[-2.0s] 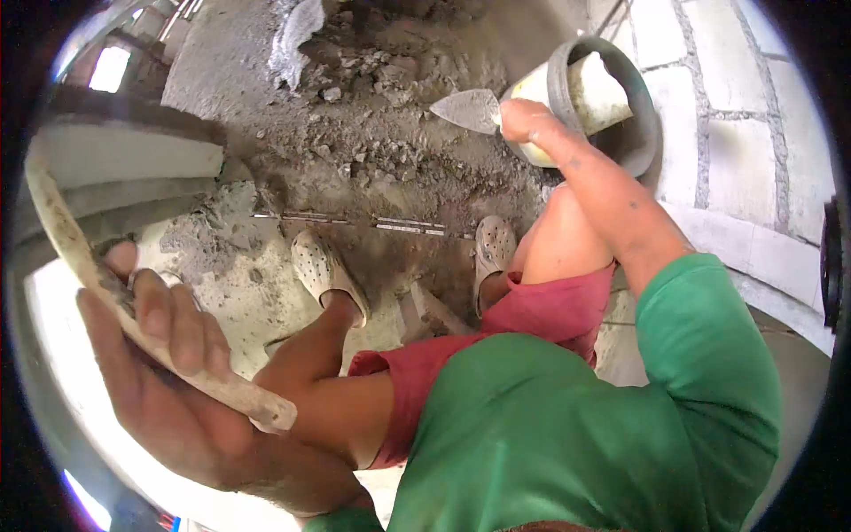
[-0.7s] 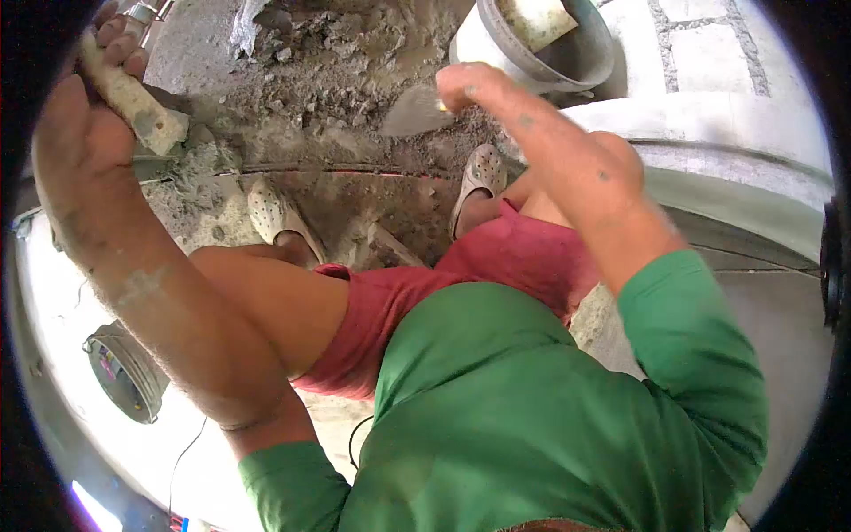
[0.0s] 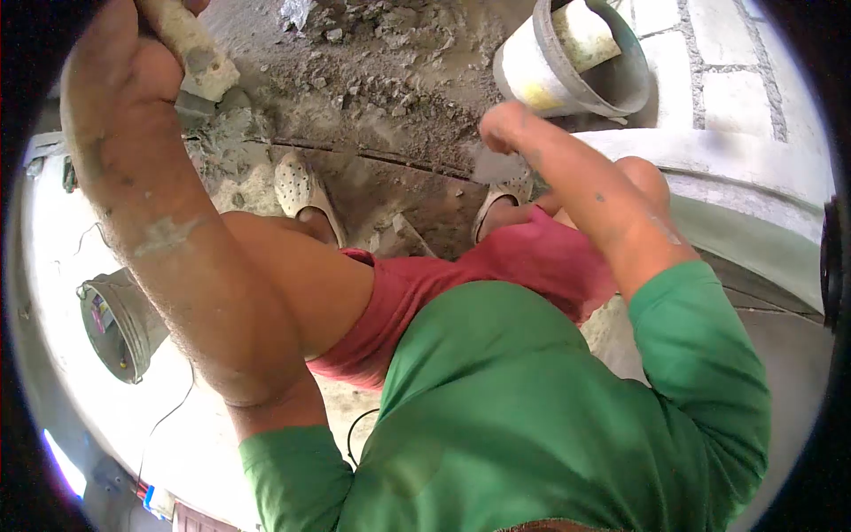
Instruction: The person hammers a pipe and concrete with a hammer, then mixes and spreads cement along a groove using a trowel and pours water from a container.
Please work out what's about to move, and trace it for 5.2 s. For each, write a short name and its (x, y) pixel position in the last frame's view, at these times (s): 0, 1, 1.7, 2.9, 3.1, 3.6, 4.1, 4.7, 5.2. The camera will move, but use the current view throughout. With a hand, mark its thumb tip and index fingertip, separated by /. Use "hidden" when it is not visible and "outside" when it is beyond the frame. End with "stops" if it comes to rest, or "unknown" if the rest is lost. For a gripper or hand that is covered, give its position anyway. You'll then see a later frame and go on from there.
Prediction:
pointed trowel with black and yellow handle: (497, 160) (357, 136) (367, 137) (329, 95) (324, 92) (371, 113) (375, 128) (261, 84) (366, 144)
hammer with pale wooden handle: (173, 27) (182, 54) (176, 62) (110, 78) (88, 165) (83, 174) (84, 170) (74, 155) (110, 145)
right hand: (507, 152)/(504, 150) (396, 141)/(414, 141) (390, 136)/(414, 143) (335, 119)/(336, 131) (325, 114)/(326, 128) (369, 142)/(373, 153) (407, 150)/(418, 152) (268, 96)/(273, 104) (394, 158)/(407, 158)

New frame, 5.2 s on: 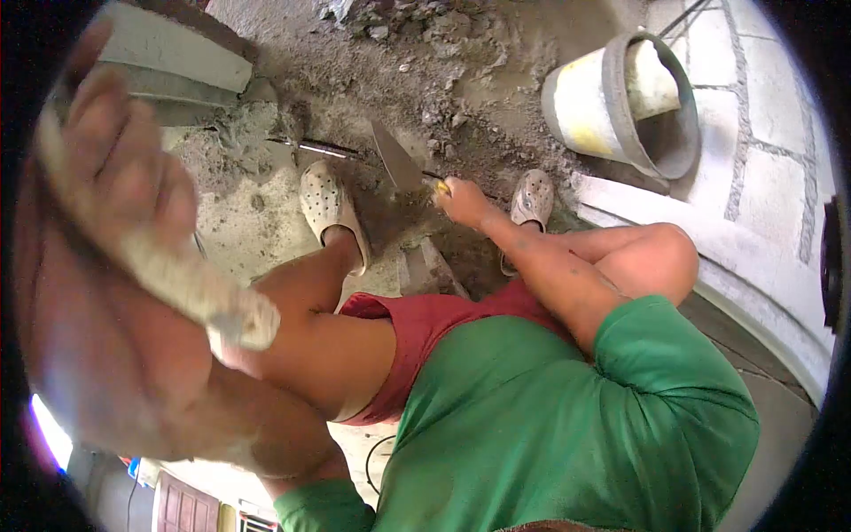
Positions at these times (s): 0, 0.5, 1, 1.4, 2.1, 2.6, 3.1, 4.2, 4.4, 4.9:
pointed trowel with black and yellow handle: (406, 169) (468, 75) (465, 121) (447, 85) (463, 184) (454, 151) (478, 164) (395, 159) (449, 177) (496, 139)
hammer with pale wooden handle: (113, 233) (164, 104) (174, 115) (191, 99) (196, 124) (243, 79) (167, 134) (176, 109) (204, 93) (225, 89)
left hand: (39, 196)/(70, 128) (124, 14)/outside outside outside (146, 10)/outside outside unknown
right hand: (435, 189)/(447, 190) (486, 110)/(496, 102) (493, 154)/(494, 141) (477, 113)/(473, 104) (487, 189)/(498, 188) (474, 161)/(488, 156) (500, 177)/(512, 166) (412, 180)/(418, 191) (455, 198)/(457, 213) (505, 170)/(514, 167)

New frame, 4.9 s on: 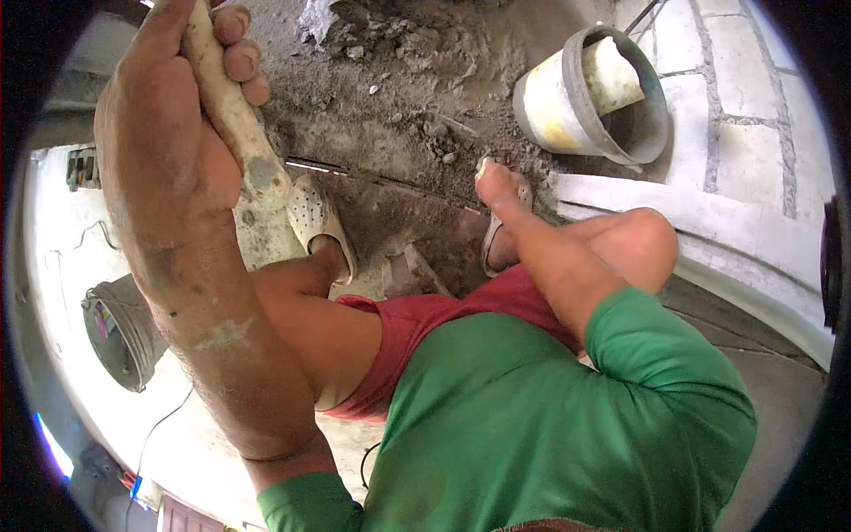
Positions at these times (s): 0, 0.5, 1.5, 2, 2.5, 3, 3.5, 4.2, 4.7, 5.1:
pointed trowel with black and yellow handle: (468, 144) (453, 178) (441, 161) (304, 40) (412, 175) (457, 143) (548, 171) (541, 219) (509, 203) (480, 189)
hammer with pale wooden handle: (217, 86) (202, 98) (192, 103) (159, 117) (204, 73) (208, 21) (160, 69) (108, 115) (110, 156) (121, 180)
left hand: outside (173, 13)/(204, 22) (158, 16)/(203, 11) (115, 42)/(165, 24) outside/(238, 3) outside (159, 50)/(186, 50) (110, 108)/(134, 101) (96, 114)/(126, 100) (110, 128)/(131, 101)
right hand: (479, 172)/(487, 168) (475, 187)/(487, 180) (457, 176)/(471, 170) (338, 45)/(355, 50) (416, 195)/(423, 209) (503, 176)/(509, 171) (561, 204)/(564, 209) (538, 242)/(540, 249) (528, 213)/(535, 215) (517, 192)/(524, 191)

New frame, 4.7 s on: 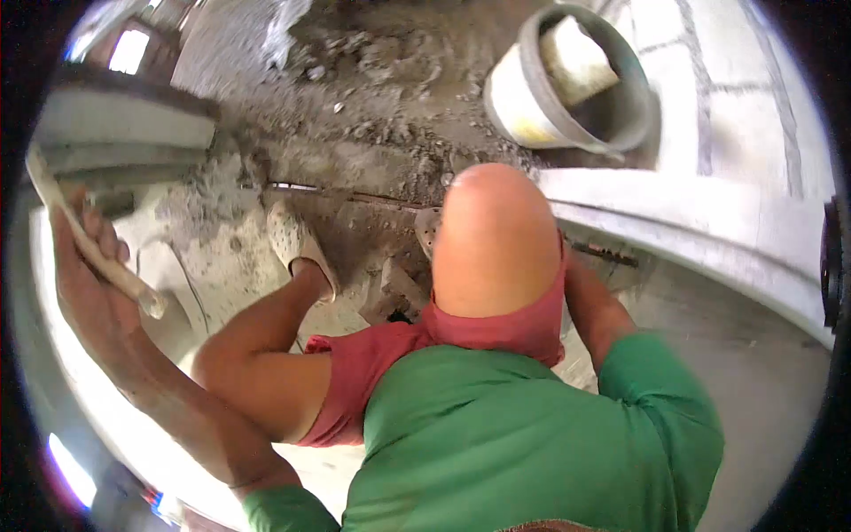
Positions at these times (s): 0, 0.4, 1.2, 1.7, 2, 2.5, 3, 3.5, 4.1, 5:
pointed trowel with black and yellow handle: (486, 208) (453, 197) (436, 170) (432, 184) (414, 172) (379, 146) (420, 194) (472, 204) (468, 187) (388, 105)
hammer with pale wooden handle: (80, 239) (93, 254) (90, 241) (45, 254) (85, 251) (95, 288) (152, 109) (169, 107) (144, 132) (129, 146)
left hand: (62, 213)/(83, 191) (75, 218)/(88, 188) (64, 207)/(88, 179) (30, 249)/(55, 223) (38, 228)/(66, 197) unknown
right hand: (505, 217)/(514, 219) (491, 197)/(500, 195) (465, 173)/(472, 166) (460, 153)/(464, 140) outside (397, 161)/(412, 165) (430, 224)/(439, 231) (481, 229)/(485, 244) (492, 199)/(502, 194) (424, 114)/(426, 102)

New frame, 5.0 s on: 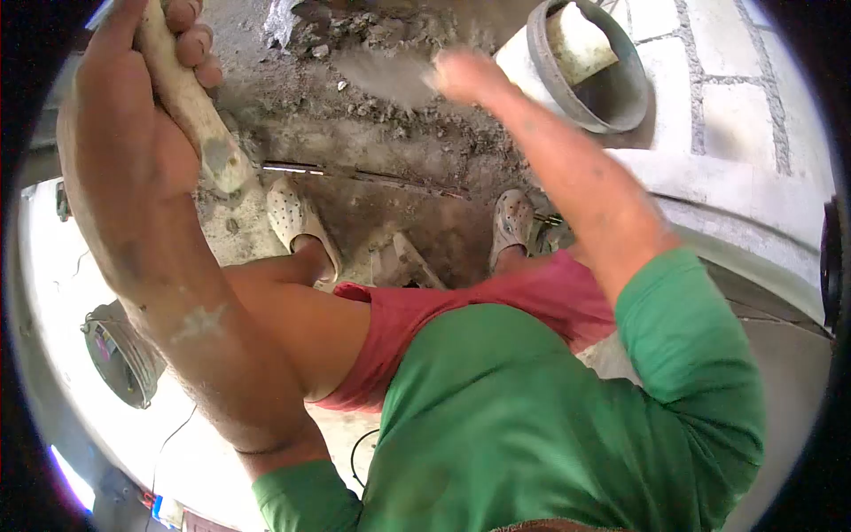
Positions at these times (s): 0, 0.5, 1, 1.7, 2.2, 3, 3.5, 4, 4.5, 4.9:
pointed trowel with black and yellow handle: (404, 77) (431, 107) (509, 194) (447, 156) (442, 184) (429, 150) (449, 163) (333, 13) (368, 183) (394, 184)
hammer with pale wooden handle: (166, 66) (162, 70) (202, 50) (156, 104) (170, 103) (200, 84) (183, 87) (137, 104) (164, 119) (163, 103)
left hand: outside (147, 7)/outside outside (123, 39)/(158, 9) (160, 21)/outside (205, 0)/outside (163, 8)/outside (97, 49)/(128, 38) (107, 59)/(136, 36) (133, 32)/(157, 14)
right hand: (440, 86)/(441, 77) (446, 128)/(456, 136) (472, 193)/(470, 196) (457, 192)/(458, 199) (467, 200)/(476, 193) (447, 162)/(458, 158) (472, 177)/(481, 169) (365, 25)/(361, 13) (399, 205)/(392, 181) (438, 192)/(428, 178)

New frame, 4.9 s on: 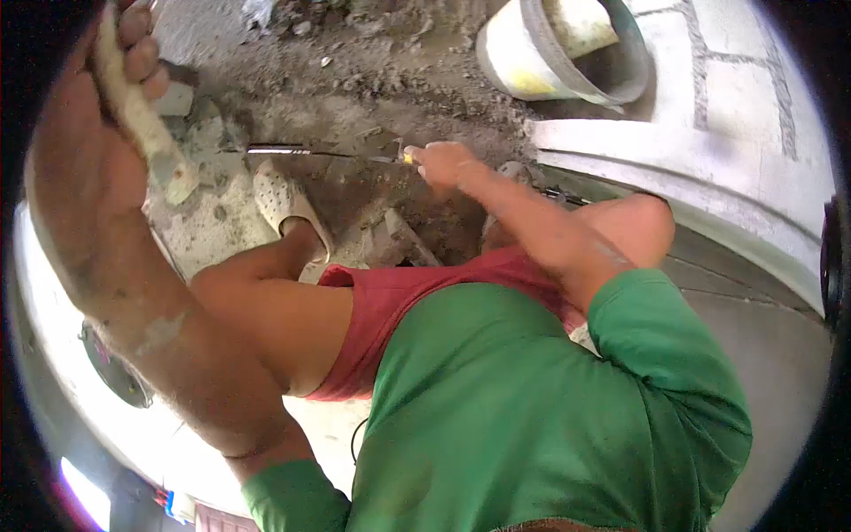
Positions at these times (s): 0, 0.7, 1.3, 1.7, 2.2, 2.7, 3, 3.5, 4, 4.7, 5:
pointed trowel with black and yellow handle: (383, 160) (461, 167) (524, 178) (540, 171) (510, 152) (467, 135) (541, 73) (424, 65) (370, 26) outside (223, 11)
hammer with pale wooden handle: (126, 100) (176, 36) (174, 20) (198, 8) (208, 5) outside (475, 73) (374, 63) (331, 26) (219, 40) (187, 40)
small white plastic container: (580, 24) (580, 24) (580, 24) (580, 24) (580, 24) (580, 24) (580, 24) (582, 48) (582, 46) (580, 88) (477, 139)
right hand: (429, 166)/(419, 152) (533, 154)/(532, 145) (535, 171)/(529, 166) (554, 186)/(551, 183) (547, 177)/(542, 170) (504, 153)/(507, 148) (587, 31)/(553, 40) (585, 15)/(612, 4) (611, 28)/(622, 23) (601, 83)/(607, 87) (478, 155)/(486, 159)

